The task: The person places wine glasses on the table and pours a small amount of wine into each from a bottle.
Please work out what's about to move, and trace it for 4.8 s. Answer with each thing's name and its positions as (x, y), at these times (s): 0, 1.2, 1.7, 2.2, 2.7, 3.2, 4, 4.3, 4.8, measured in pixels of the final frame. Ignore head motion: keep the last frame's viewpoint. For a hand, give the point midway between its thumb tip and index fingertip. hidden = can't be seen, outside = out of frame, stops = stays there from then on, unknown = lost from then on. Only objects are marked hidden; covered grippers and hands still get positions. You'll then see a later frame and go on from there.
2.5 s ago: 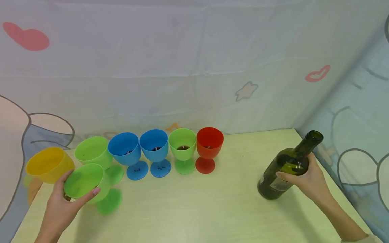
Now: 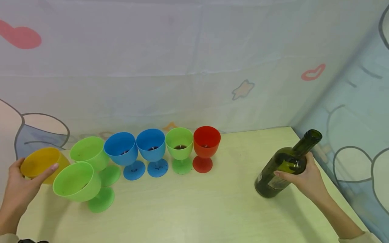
yellow plastic goblet: (49, 167) hidden hidden (51, 216) (91, 203) (127, 193) (159, 182) (168, 180) (180, 180)
dark green wine bottle: (283, 168) (283, 168) (283, 169) (283, 168) (282, 168) (281, 168) (273, 168) (268, 170) (259, 169)
right hand: (280, 159) (280, 159) (280, 158) (280, 158) (280, 158) (277, 158) (268, 161) (260, 164) (252, 167)

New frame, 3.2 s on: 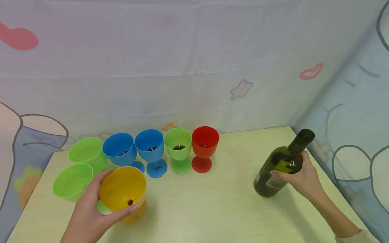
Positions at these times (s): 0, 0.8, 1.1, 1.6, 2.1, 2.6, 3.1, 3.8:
yellow plastic goblet: (125, 194) (157, 182) (166, 180) (179, 180) (184, 181) (186, 181) stops
dark green wine bottle: (280, 167) (272, 168) (267, 169) (258, 169) (246, 170) (255, 167) (262, 161) (266, 157)
left hand: (127, 181) (159, 172) (168, 171) (181, 173) (186, 175) (188, 175) (190, 177) (191, 178)
right hand: (276, 158) (267, 161) (259, 164) (250, 166) (243, 168) (237, 167) (238, 158) (239, 157)

